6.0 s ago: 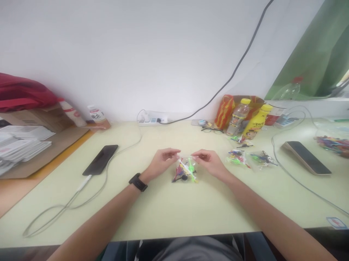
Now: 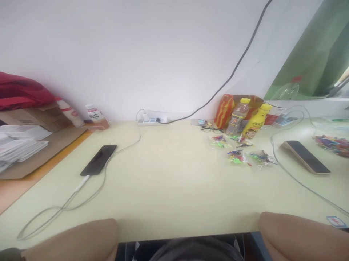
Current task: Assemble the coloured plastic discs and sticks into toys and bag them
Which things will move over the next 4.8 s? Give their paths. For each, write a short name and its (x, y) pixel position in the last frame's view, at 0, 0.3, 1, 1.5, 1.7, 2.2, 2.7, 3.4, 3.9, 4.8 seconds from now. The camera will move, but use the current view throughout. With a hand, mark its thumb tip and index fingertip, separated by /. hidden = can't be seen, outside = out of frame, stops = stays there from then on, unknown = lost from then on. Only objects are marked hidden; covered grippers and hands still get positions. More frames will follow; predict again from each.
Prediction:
clear plastic bag: (218, 141) (218, 141) (198, 148) (183, 153) (177, 156) (175, 150) (177, 144) (175, 133) (175, 133) hidden
red plastic disc: hidden hidden hidden hidden hidden (173, 152) (174, 157) (173, 164) (173, 164) (164, 148)
blue plastic disc: hidden hidden hidden hidden hidden (174, 145) (173, 153) (180, 160) (180, 160) (165, 151)
black plastic disc: hidden hidden hidden hidden hidden (180, 144) (178, 148) (188, 165) stops
green plastic disc: (220, 144) (220, 144) (203, 149) (189, 153) (183, 156) (183, 152) (184, 152) (196, 156) stops
red plastic stick: hidden hidden hidden hidden hidden (173, 155) (177, 161) (175, 164) (175, 164) (166, 146)
blue plastic stick: hidden hidden hidden hidden hidden hidden hidden (181, 160) (181, 160) (164, 153)

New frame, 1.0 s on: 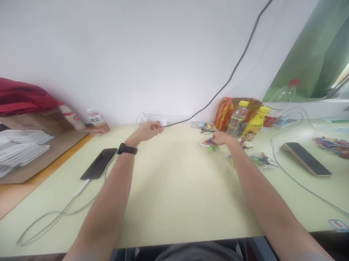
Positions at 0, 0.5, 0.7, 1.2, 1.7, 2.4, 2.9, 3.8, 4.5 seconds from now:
clear plastic bag: (198, 150) (184, 156) (177, 159) (176, 153) (178, 147) (175, 136) (175, 136) hidden hidden
red plastic disc: hidden hidden hidden (173, 155) (174, 161) (174, 167) (174, 167) (165, 151) (162, 145)
blue plastic disc: hidden hidden hidden (175, 148) (174, 156) (180, 163) (180, 163) (166, 154) (171, 160)
black plastic disc: hidden hidden hidden (181, 147) (178, 151) (189, 168) stops
green plastic disc: (204, 151) (190, 156) (184, 159) (183, 155) (184, 155) (196, 159) stops
red plastic stick: hidden hidden hidden (174, 158) (178, 164) (176, 167) (176, 167) (167, 149) (162, 141)
blue plastic stick: hidden hidden hidden hidden hidden (182, 162) (182, 162) (165, 156) (170, 163)
left hand: (164, 130)/(163, 131) (182, 149)/(180, 145) (183, 148)/(182, 145) (180, 141)/(176, 142) (176, 136)/(174, 137) (166, 139)/(163, 135) (175, 161)/(179, 154) (163, 152)/(164, 147) (162, 148)/(162, 144)

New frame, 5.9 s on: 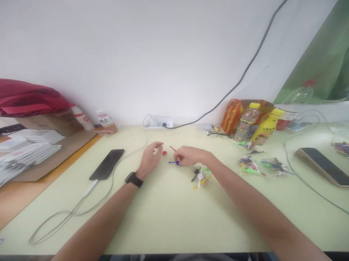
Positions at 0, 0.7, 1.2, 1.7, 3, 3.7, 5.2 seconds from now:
blue plastic disc: (178, 162) (173, 152) (170, 154) stops
black plastic disc: (196, 171) (196, 171) (196, 172) (172, 145) hidden (161, 157) (161, 157)
white plastic disc: (200, 176) (200, 176) (200, 176) (200, 176) (200, 176) (181, 156) (161, 161)
blue plastic stick: (174, 162) (175, 146) (186, 153) stops
black plastic stick: (195, 175) (195, 175) (195, 176) (173, 143) (179, 156) stops
white plastic stick: (200, 180) (200, 180) (200, 180) (200, 180) (200, 180) (182, 154) (185, 153)
left hand: (162, 147)/(164, 145) (172, 156)/(176, 153) (167, 152)/(169, 150) (172, 151)/(173, 144) (172, 161)/(170, 162) (167, 149)/(170, 148) (166, 164)/(165, 162)
right hand: (182, 164)/(178, 164) (176, 148)/(176, 151) (196, 175)/(194, 170) (171, 143)/(174, 145) (181, 155)/(178, 150) (185, 163)/(181, 158) (210, 170)/(207, 165)

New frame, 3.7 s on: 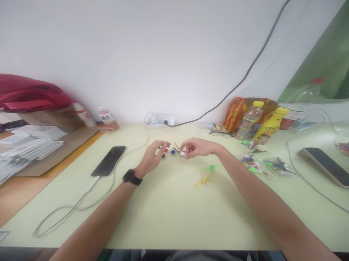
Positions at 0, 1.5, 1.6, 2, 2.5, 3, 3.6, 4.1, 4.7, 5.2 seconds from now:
white plastic disc: (183, 154) (163, 158) (162, 158) (164, 159) (170, 154) stops
green plastic disc: (212, 168) (209, 165) (204, 160) (191, 152) (179, 150) (177, 152) (182, 143) (177, 143) (168, 162) (153, 171)
yellow plastic disc: (204, 181) (204, 181) (204, 181) (204, 181) (204, 181) (204, 181) (204, 181) (204, 181) (204, 181) (211, 172)
green plastic stick: (210, 168) (207, 165) (203, 161) (189, 151) (178, 150) (177, 152) (183, 146) (178, 143) (181, 150) (182, 151)
yellow plastic stick: (203, 181) (203, 181) (203, 181) (203, 181) (203, 181) (203, 181) (203, 181) (203, 181) (203, 181) (212, 171)
left hand: (168, 147)/(171, 145) (167, 161)/(166, 160) (169, 162)/(167, 162) (165, 159)/(165, 159) (165, 158)/(170, 145) (173, 157)/(170, 142) (175, 156)/(175, 149) (171, 148)/(170, 137) (169, 165)/(171, 162) (161, 163)/(159, 157)
right hand: (186, 160)/(183, 156) (211, 168)/(209, 163) (208, 166)/(206, 161) (188, 156)/(190, 153) (179, 154)/(179, 151) (178, 155)/(177, 153) (183, 142)/(181, 144) (179, 144)/(178, 142) (185, 152)/(183, 150) (209, 185)/(204, 178)

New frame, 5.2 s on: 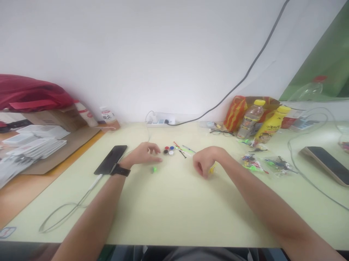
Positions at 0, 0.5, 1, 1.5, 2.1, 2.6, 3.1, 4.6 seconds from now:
green plastic disc: (154, 170) (170, 172) (172, 163) (165, 158) hidden hidden (167, 157) (167, 157)
yellow plastic disc: (211, 170) (214, 165) (205, 155) (200, 148) (197, 144) (177, 148) (174, 151) (171, 156)
blue plastic stick: (189, 149) (189, 149) (189, 149) (189, 149) (189, 149) hidden hidden (180, 156)
green plastic stick: (182, 149) (182, 149) (182, 149) (182, 149) (182, 149) hidden hidden (178, 156)
yellow plastic stick: (212, 169) (213, 160) (205, 154) (202, 147) (199, 143) (179, 145) (176, 147) (175, 155)
left hand: (162, 162)/(160, 155) (165, 176)/(166, 170) (176, 167)/(173, 164) (166, 163)/(167, 155) (169, 157)/(171, 150) (176, 153)/(176, 146) (176, 156)/(176, 153) (182, 169)/(181, 144)
right hand: (210, 183)/(204, 176) (220, 169)/(212, 163) (208, 161)/(209, 157) (203, 154)/(199, 149) (197, 150)/(198, 144) (174, 157)/(178, 148) (176, 153)/(176, 151) (181, 147)/(176, 143)

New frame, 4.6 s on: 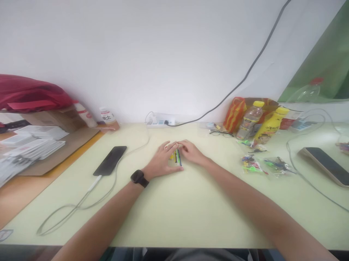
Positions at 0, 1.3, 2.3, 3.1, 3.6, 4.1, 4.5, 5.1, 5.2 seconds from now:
left hand: (182, 170)/(181, 145) (179, 164)/(180, 155) (180, 163)/(181, 156) (177, 161)/(177, 148) (173, 152)/(174, 143) (174, 156)/(174, 145) (174, 157)/(174, 145) (167, 152)/(169, 143) (165, 152)/(168, 144)
right hand: (181, 148)/(175, 144) (180, 151)/(174, 144) (180, 155)/(179, 147) (183, 155)/(179, 156) (184, 153)/(181, 155) (183, 154)/(181, 156) (179, 156)/(175, 156) (178, 155)/(176, 153) (178, 156)/(175, 153)

